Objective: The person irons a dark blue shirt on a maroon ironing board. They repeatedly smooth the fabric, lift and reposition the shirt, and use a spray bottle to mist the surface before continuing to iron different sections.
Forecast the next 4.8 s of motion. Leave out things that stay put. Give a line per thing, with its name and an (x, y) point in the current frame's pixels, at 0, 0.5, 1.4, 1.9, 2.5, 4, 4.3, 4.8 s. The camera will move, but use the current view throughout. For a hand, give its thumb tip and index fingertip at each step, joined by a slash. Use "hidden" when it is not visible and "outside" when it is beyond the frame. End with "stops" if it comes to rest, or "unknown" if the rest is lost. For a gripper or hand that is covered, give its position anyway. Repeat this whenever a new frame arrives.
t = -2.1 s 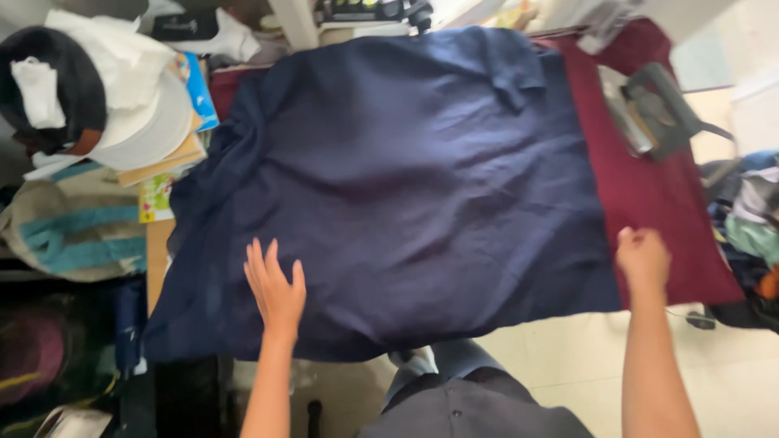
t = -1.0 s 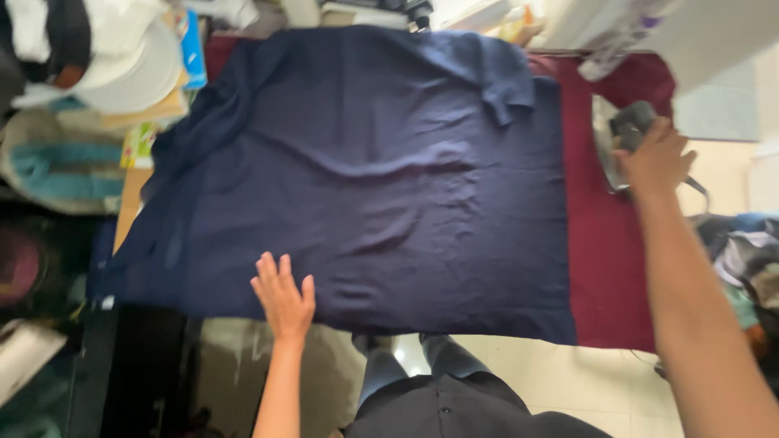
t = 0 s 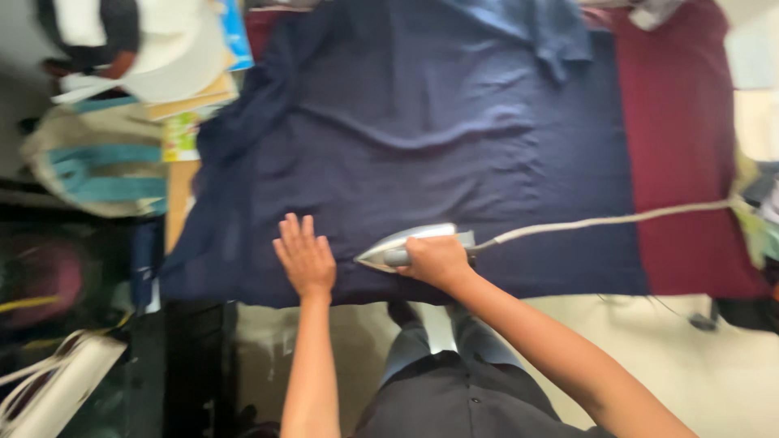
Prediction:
grey electric iron: (420, 248) (619, 255) (630, 237) (500, 208) (542, 186) (496, 109) (530, 185) (541, 97)
left hand: (320, 236)/(304, 215) (318, 242)/(305, 221) (387, 226)/(364, 205) (390, 230)/(370, 209) (383, 229)/(361, 207) stops
right hand: (405, 268)/(421, 253) (605, 265)/(624, 253) (616, 248)/(632, 229) (492, 221)/(506, 202) (530, 199)/(538, 176) (485, 113)/(508, 102) (522, 193)/(539, 177) (534, 101)/(559, 91)

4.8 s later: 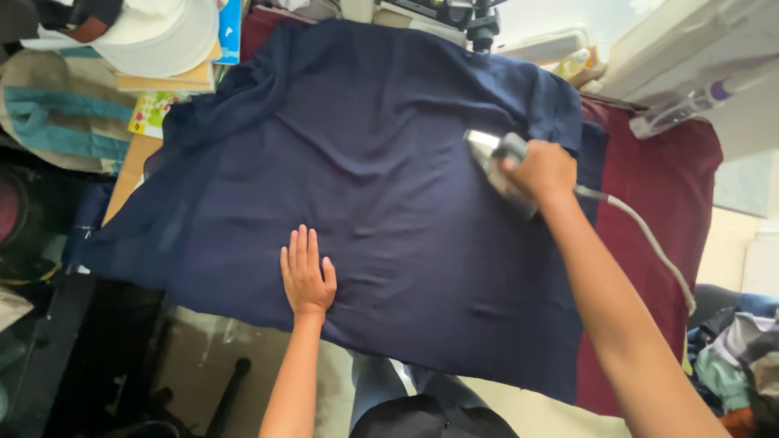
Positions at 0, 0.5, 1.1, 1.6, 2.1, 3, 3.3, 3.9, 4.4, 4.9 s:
dark blue cloth garment: (365, 207) (365, 207) (365, 207) (365, 207) (365, 207) (365, 207) (398, 216) (400, 219) (402, 217) (414, 219)
grey electric iron: (505, 168) (547, 236) (547, 247) (512, 177) (429, 288) (710, 296) stops
left hand: (326, 258)/(310, 231) (326, 255)/(310, 228) (326, 255)/(311, 227) (325, 260)/(308, 232) (319, 264)/(303, 236) (295, 281)/(280, 271) (285, 302)/(277, 304) (245, 292)/(256, 307) (227, 328)/(232, 329) (237, 302)/(236, 314)
right hand: (500, 168)/(526, 164) (538, 241)/(566, 239) (540, 254)/(554, 239) (499, 173)/(529, 169) (416, 292)/(432, 278) (598, 322)/(622, 321) (608, 324)/(616, 329) (610, 347)/(620, 350) stops

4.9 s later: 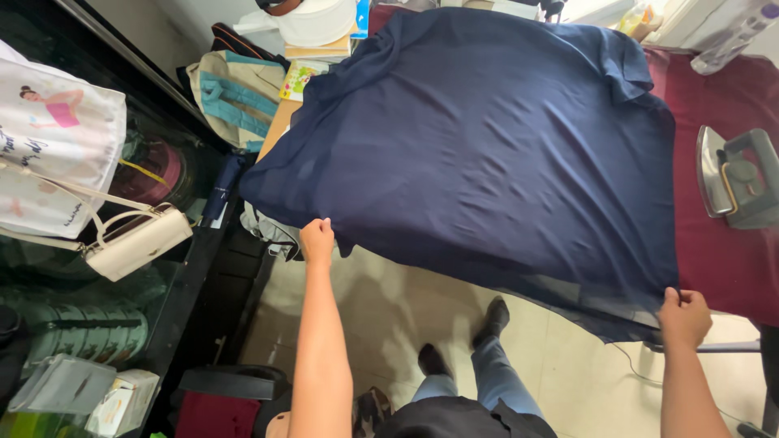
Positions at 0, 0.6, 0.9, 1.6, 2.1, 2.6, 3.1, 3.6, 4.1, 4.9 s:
dark blue cloth garment: (481, 164) (480, 169) (492, 204) (488, 190) (499, 168) (509, 170) (506, 163) stops
grey electric iron: (739, 176) (739, 176) (739, 176) (739, 176) (739, 176) (739, 176) (752, 189) (664, 208) (732, 151) (575, 127)
left hand: (328, 218)/(325, 230) (315, 275)/(310, 284) (309, 310)/(306, 320) (350, 226)/(347, 226) (355, 227)/(357, 230) (349, 244)/(341, 243) (511, 172)/(511, 166) (675, 108)/(675, 109) (652, 104)/(671, 74) (473, 114)/(472, 85)
right hand: (668, 281)/(675, 291) (669, 320)/(676, 329) (650, 358)/(656, 363) (668, 263)/(703, 263) (674, 252)/(691, 261) (686, 280)/(715, 281) (730, 188)/(771, 185) (604, 237)/(618, 228) (673, 176)/(695, 182) (557, 175)/(576, 172)

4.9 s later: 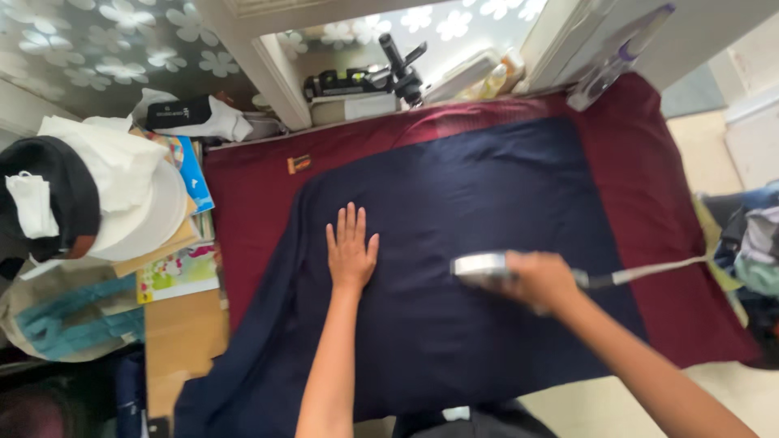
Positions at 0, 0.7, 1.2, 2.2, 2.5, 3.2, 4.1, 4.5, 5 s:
dark blue cloth garment: (420, 274) (420, 274) (420, 274) (420, 274) (420, 274) (420, 274) (420, 274) (420, 274) (391, 270)
grey electric iron: (505, 275) (450, 192) (451, 226) (497, 172) (510, 184) (562, 163) (646, 281) (648, 209) (690, 211)
left hand: (377, 236)/(360, 208) (376, 229)/(359, 199) (376, 229)/(359, 198) (445, 231)/(426, 201) (443, 232)/(426, 201) (445, 231)/(427, 199) (516, 248)/(522, 237) (637, 354)/(657, 340) (551, 340)/(551, 333)
right hand: (495, 277)/(511, 265) (442, 179)/(463, 175) (441, 222)/(463, 219) (491, 170)/(514, 163) (501, 176)/(523, 168) (552, 162)/(579, 154) (638, 274)/(666, 276) (641, 197)/(672, 188) (548, 398)/(547, 365)

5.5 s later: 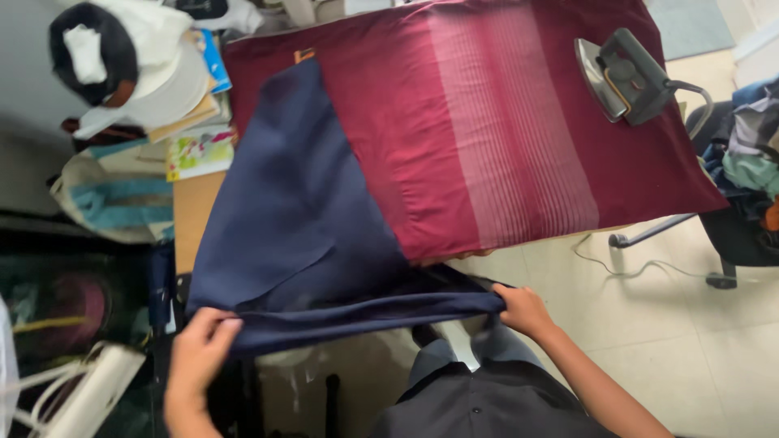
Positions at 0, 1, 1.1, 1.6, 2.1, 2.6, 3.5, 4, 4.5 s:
dark blue cloth garment: (304, 231) (612, 314) (611, 290) (519, 270) (420, 266) (368, 186) (382, 133) (374, 154) (379, 170)
left hand: (240, 320)/(235, 315) (508, 257)/(517, 234) (473, 244)/(484, 219) (311, 337)/(324, 301) (153, 351)/(158, 323) outside outside (186, 26)/(184, 20) (200, 39)/(199, 36)
right hand: (506, 311)/(494, 292) outside outside outside outside (761, 106)/(748, 98) outside (471, 30)/(472, 17) (470, 25)/(471, 34)

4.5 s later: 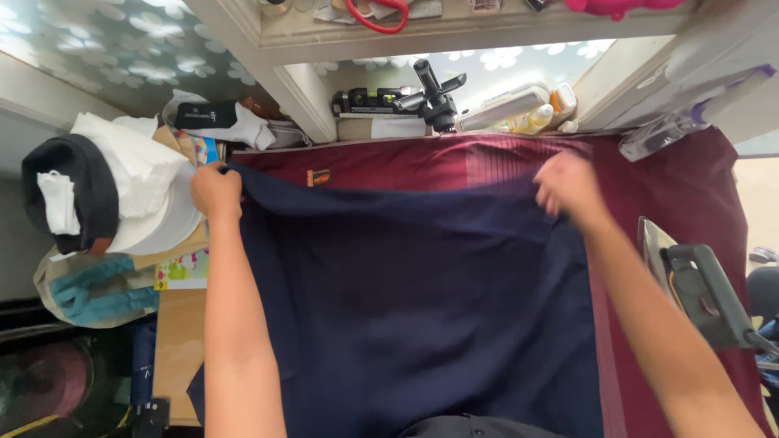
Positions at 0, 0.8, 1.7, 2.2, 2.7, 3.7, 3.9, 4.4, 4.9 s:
dark blue cloth garment: (414, 310) (409, 292) (414, 295) (409, 303) (422, 302) (418, 301) (418, 292) (409, 289) (404, 287)
grey electric iron: (694, 292) (694, 292) (694, 292) (694, 292) (694, 292) (679, 257) (606, 298) (391, 399) (623, 362)
left hand: (229, 172)/(228, 164) (251, 402)/(219, 407) outside (357, 436)/(341, 427) outside (361, 434)/(354, 433) (334, 424)/(320, 422) (306, 395)/(302, 402) (297, 392)/(293, 398)
right hand: (539, 179)/(539, 188) (609, 389)/(628, 382) (657, 395)/(669, 403) (635, 364)/(656, 373) (641, 369)/(654, 374) (670, 237)/(706, 224) (615, 299)/(634, 286) (379, 417)/(390, 397) (609, 363)/(628, 343)

